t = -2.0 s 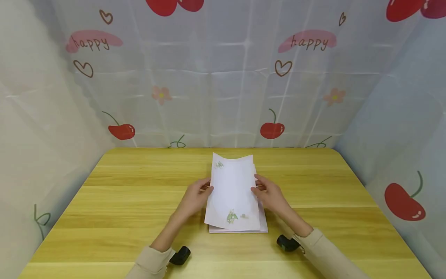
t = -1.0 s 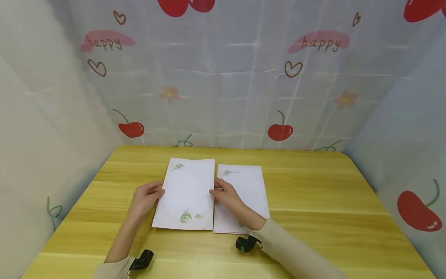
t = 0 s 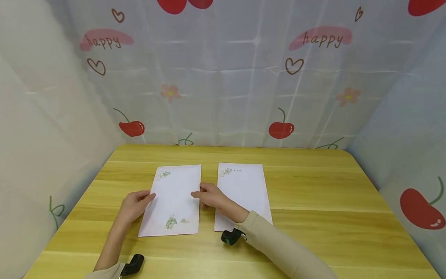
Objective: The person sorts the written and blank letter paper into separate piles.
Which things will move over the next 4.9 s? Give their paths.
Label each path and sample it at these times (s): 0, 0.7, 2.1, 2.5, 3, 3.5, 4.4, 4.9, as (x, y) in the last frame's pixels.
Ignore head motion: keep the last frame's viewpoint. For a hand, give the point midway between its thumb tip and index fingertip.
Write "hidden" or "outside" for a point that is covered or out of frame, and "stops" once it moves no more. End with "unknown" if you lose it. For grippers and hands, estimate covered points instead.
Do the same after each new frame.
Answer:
written floral letter paper: (242, 196) (242, 196) (242, 196) (242, 196) (243, 192) (242, 186) (260, 188) (315, 192)
left hand: (154, 194) (178, 187) (224, 204) (223, 197) (222, 189) (219, 185) (238, 192) (292, 198)
right hand: (198, 196) (230, 185) (263, 194) (263, 193) (264, 184) (268, 181) (289, 181) (347, 186)

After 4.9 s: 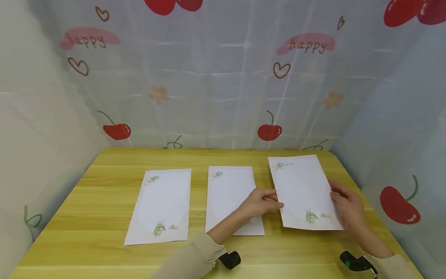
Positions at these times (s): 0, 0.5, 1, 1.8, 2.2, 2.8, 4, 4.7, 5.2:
written floral letter paper: (303, 192) (318, 207) (314, 208) stops
blank floral letter paper: (233, 199) (233, 199) (233, 199) (233, 199) (233, 199) (233, 199) (233, 191) (226, 191) (198, 194)
left hand: (282, 198) (299, 210) (290, 213) (217, 203) (216, 203) (217, 201) (210, 192) (203, 193) (175, 196)
right hand: (333, 186) (347, 201) (340, 201) (264, 200) (256, 203) (257, 203) (263, 191) (255, 190) (227, 192)

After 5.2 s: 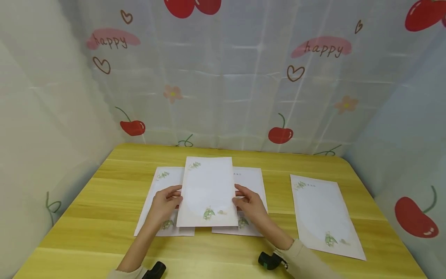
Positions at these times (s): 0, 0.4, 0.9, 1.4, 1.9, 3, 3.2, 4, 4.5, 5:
blank floral letter paper: (208, 191) (183, 196) (171, 198) stops
left hand: (184, 192) (161, 195) (149, 197) (148, 201) (159, 197) (218, 207) (218, 208) (222, 209) (222, 201) (219, 198)
right hand: (235, 192) (210, 197) (196, 198) (195, 199) (222, 197) (264, 205) (264, 205) (263, 207) (263, 203) (266, 197)

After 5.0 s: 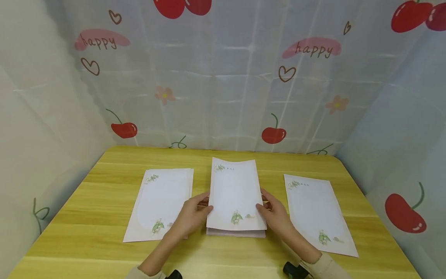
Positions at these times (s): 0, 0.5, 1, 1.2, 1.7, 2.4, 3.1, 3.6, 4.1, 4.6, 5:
written floral letter paper: (236, 195) (246, 192) (272, 195) (284, 198) (309, 205) (323, 212) (319, 214) stops
left hand: (213, 200) (224, 200) (250, 202) (262, 204) (286, 209) (302, 223) (298, 224) (270, 209) (226, 200) (215, 211) (216, 208)
right hand: (260, 197) (271, 194) (300, 200) (314, 204) (343, 212) (357, 218) (346, 219) (323, 207) (282, 203) (265, 208) (262, 210)

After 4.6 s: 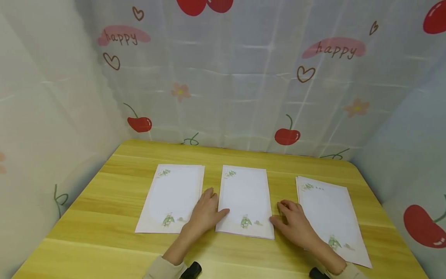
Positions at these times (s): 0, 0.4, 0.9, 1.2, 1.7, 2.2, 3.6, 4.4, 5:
blank floral letter paper: (245, 200) (245, 200) (245, 200) (245, 200) (245, 199) (247, 196) (229, 187) (198, 189) (178, 196)
left hand: (225, 209) (226, 206) (227, 205) (229, 204) (228, 199) (228, 192) (208, 187) (175, 188) (155, 193)
right hand: (275, 210) (272, 212) (269, 213) (269, 214) (270, 210) (272, 206) (253, 198) (221, 199) (199, 204)

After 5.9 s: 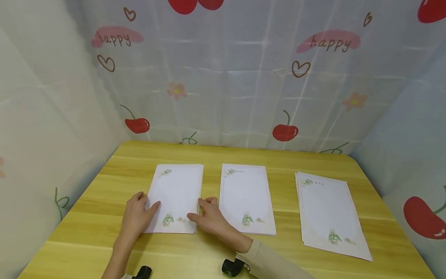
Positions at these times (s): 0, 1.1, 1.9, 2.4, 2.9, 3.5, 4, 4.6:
written floral letter paper: (246, 198) (246, 198) (246, 198) (246, 198) (246, 199) (249, 192) (262, 195) (289, 199)
left hand: (154, 202) (219, 198) (225, 205) (226, 204) (227, 199) (228, 194) (239, 194) (264, 200)
right hand: (196, 207) (256, 200) (269, 207) (268, 208) (268, 203) (274, 196) (288, 198) (314, 206)

